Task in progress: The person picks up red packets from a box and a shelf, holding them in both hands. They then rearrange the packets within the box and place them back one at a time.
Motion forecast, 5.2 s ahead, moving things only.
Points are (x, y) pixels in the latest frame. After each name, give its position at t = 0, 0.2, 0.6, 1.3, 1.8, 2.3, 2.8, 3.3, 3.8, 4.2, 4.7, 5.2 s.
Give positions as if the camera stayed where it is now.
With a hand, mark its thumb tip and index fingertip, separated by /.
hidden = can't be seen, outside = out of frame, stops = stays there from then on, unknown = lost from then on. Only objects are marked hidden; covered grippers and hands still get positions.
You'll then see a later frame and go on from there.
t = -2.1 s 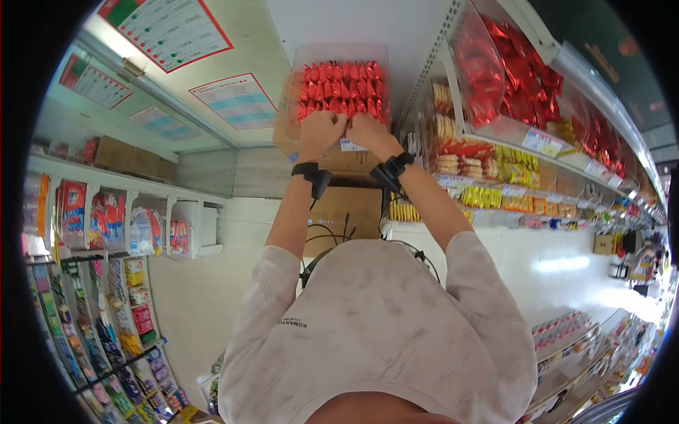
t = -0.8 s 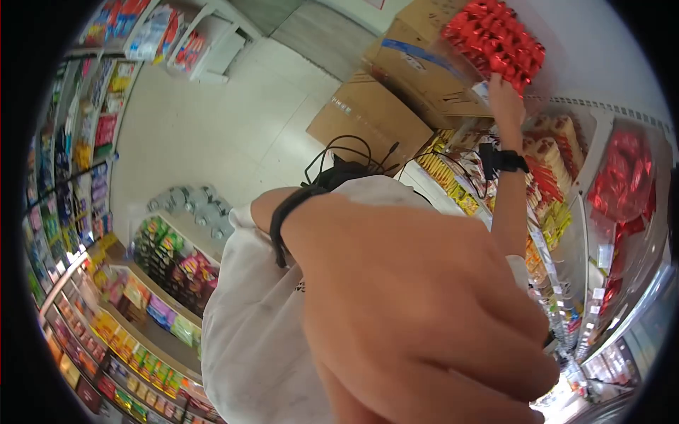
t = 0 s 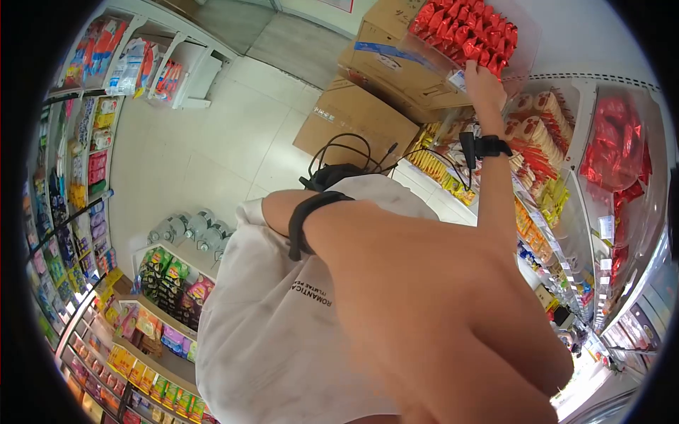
red foil snack packet: hidden hidden hidden hidden hidden hidden (615, 165) (621, 253) (516, 217) (466, 150) (492, 40) (427, 23)
left hand: outside/(515, 382) outside/(505, 393) (313, 415)/(412, 394) (472, 411)/(497, 395) (517, 382)/(529, 376) (491, 372)/(505, 371) (510, 309)/(513, 305) (517, 265)/(526, 241) (488, 214)/(493, 202) (437, 148)/(437, 140) (432, 94)/(431, 98) (429, 86)/(428, 89)
right hand: (472, 61)/(474, 72) (472, 62)/(475, 74) (473, 61)/(479, 72) (474, 60)/(475, 67) (498, 136)/(493, 129) (608, 262)/(607, 256) (604, 174)/(610, 169) (615, 271)/(630, 261) (538, 231)/(541, 220) (497, 174)/(497, 147) (492, 47)/(501, 45) (418, 23)/(429, 20)

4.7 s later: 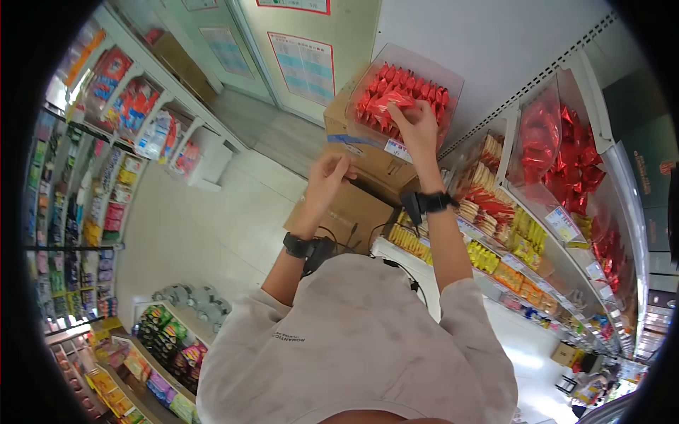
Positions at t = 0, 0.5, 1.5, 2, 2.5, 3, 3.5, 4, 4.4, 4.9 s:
red foil snack packet: (394, 104) (360, 108) (356, 113) hidden hidden hidden hidden hidden hidden hidden
red foil snack packet: hidden hidden hidden hidden hidden hidden (618, 296) (611, 265) (583, 304) (441, 232)
left hand: (347, 157)/(353, 162) (348, 152)/(353, 156) (338, 153)/(343, 156) (338, 158)/(341, 158) (323, 173)/(326, 187) (374, 220)/(367, 236) (461, 276)/(463, 286) (455, 286)/(448, 300) (474, 270)/(479, 276) (443, 228)/(455, 215)
right hand: (391, 109)/(405, 105) (352, 110)/(363, 105) (360, 121)/(360, 115) (351, 141)/(353, 130) (425, 206)/(418, 199) (480, 313)/(476, 305) (539, 336)/(544, 328) (608, 267)/(615, 263) (564, 310)/(583, 301) (559, 255)/(567, 242)

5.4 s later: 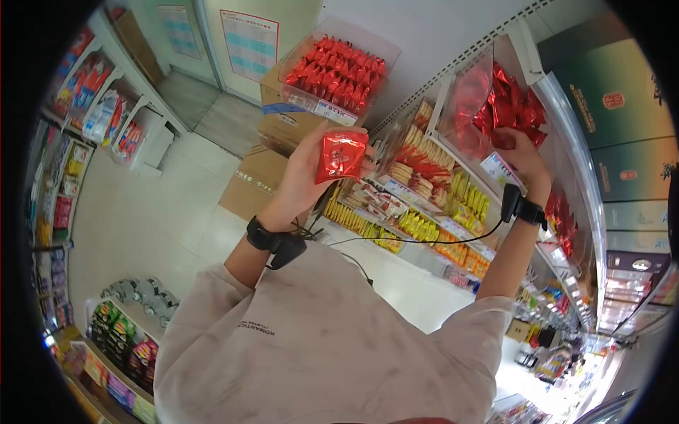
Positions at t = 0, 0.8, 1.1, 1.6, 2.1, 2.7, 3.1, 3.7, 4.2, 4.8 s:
red foil snack packet: (342, 156) (379, 139) (376, 147) hidden hidden hidden hidden hidden hidden hidden
red foil snack packet: (499, 136) (461, 182) (430, 174) (384, 175) (353, 155) (346, 153) (360, 139) (352, 148) (328, 144) hidden
red foil snack packet: hidden hidden hidden hidden hidden (484, 125) (519, 131) (386, 154) (365, 136) (351, 139)
left hand: (323, 124)/(365, 132) (370, 138)/(367, 122) (371, 160)/(374, 139) (392, 167)/(396, 153) (350, 137)/(360, 132) (342, 131)/(354, 131) (349, 116)/(364, 120) (355, 120)/(372, 124) (314, 123)/(330, 117) (348, 129)/(356, 123)
right hand: (493, 151)/(497, 133) (466, 186)/(472, 173) (439, 178)/(446, 167) (396, 180)/(413, 160) (489, 126)/(489, 125) (469, 139)/(473, 119) (515, 139)/(523, 122) (395, 181)/(402, 149) (370, 151)/(393, 123) (384, 164)/(399, 149)

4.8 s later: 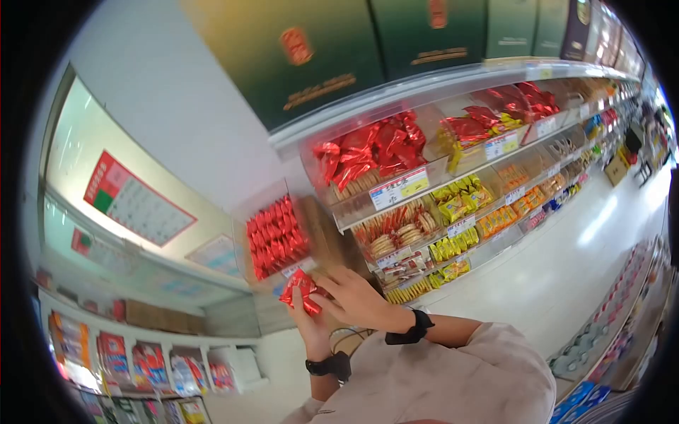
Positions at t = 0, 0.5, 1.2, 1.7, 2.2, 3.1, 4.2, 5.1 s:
red foil snack packet: (302, 291) (301, 294) (293, 305) (328, 286) (309, 290) (291, 299) hidden hidden
red foil snack packet: hidden (384, 151) (381, 153) (391, 218) (333, 273) (311, 285) (306, 281) (298, 292)
left hand: (291, 291)/(296, 278) (289, 292)/(287, 278) (284, 299)/(279, 288) (325, 279)/(315, 265) (306, 280)/(300, 271) (298, 289)/(283, 281) (310, 279)/(287, 273) (290, 297)/(289, 284)
right hand: (319, 297)/(316, 278) (386, 144)/(384, 137) (392, 145)/(383, 114) (406, 219)/(394, 186) (345, 286)/(337, 263) (319, 280)/(311, 265) (325, 287)/(317, 267) (348, 142)/(346, 133)

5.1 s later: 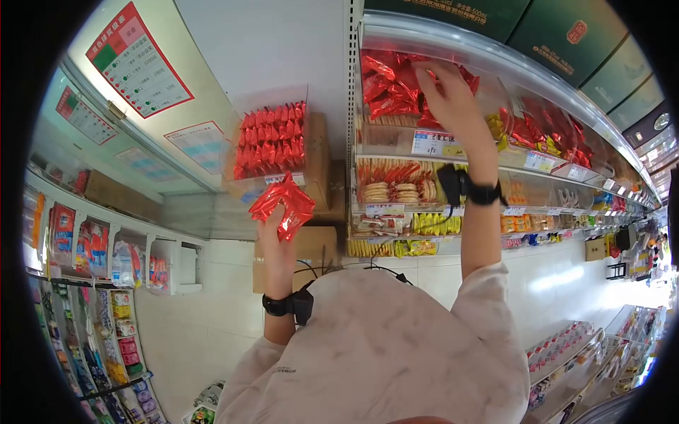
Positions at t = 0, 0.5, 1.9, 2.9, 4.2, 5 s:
red foil snack packet: (459, 84) (453, 89) (334, 211) (278, 224) (262, 147) (265, 158)
left hand: (274, 209)/(276, 193) (275, 214)/(267, 197) (324, 211)/(310, 197) (269, 225)/(265, 208) (237, 152)/(244, 149) (239, 140)/(250, 148)
right hand: (420, 74)/(417, 65) (453, 80)/(464, 66) (354, 213)/(356, 187) (280, 234)/(273, 205) (253, 145)/(265, 132) (253, 156)/(263, 145)

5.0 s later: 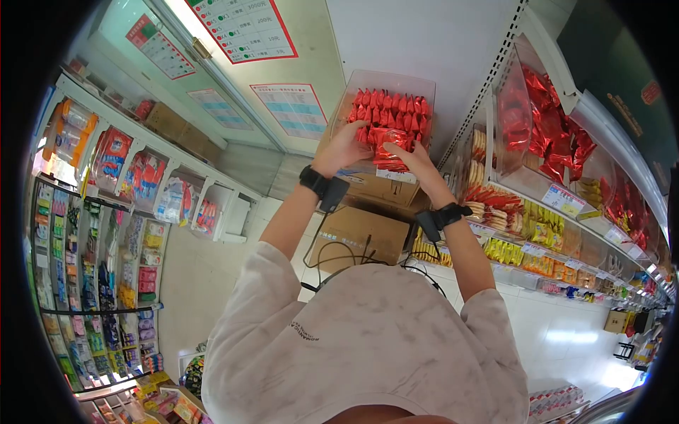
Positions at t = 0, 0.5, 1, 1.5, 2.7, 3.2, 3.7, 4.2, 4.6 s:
red foil snack packet: (392, 148) (401, 145) (434, 139) (431, 148) (374, 147) (383, 141) (395, 142) (391, 114) (391, 114)
left hand: (362, 119)/(365, 129) (368, 138)/(367, 122) (382, 123)/(393, 138) (374, 126)/(381, 131) (354, 161)/(347, 157) (367, 155)/(369, 129) (357, 146)/(346, 121) stops
right hand: (386, 144)/(390, 133) (409, 133)/(402, 130) (447, 136)/(436, 128) (438, 146)/(432, 138) (359, 138)/(376, 139) (361, 137)/(393, 124) (389, 143)/(408, 124) (370, 143)/(381, 140) (361, 139)/(379, 128)

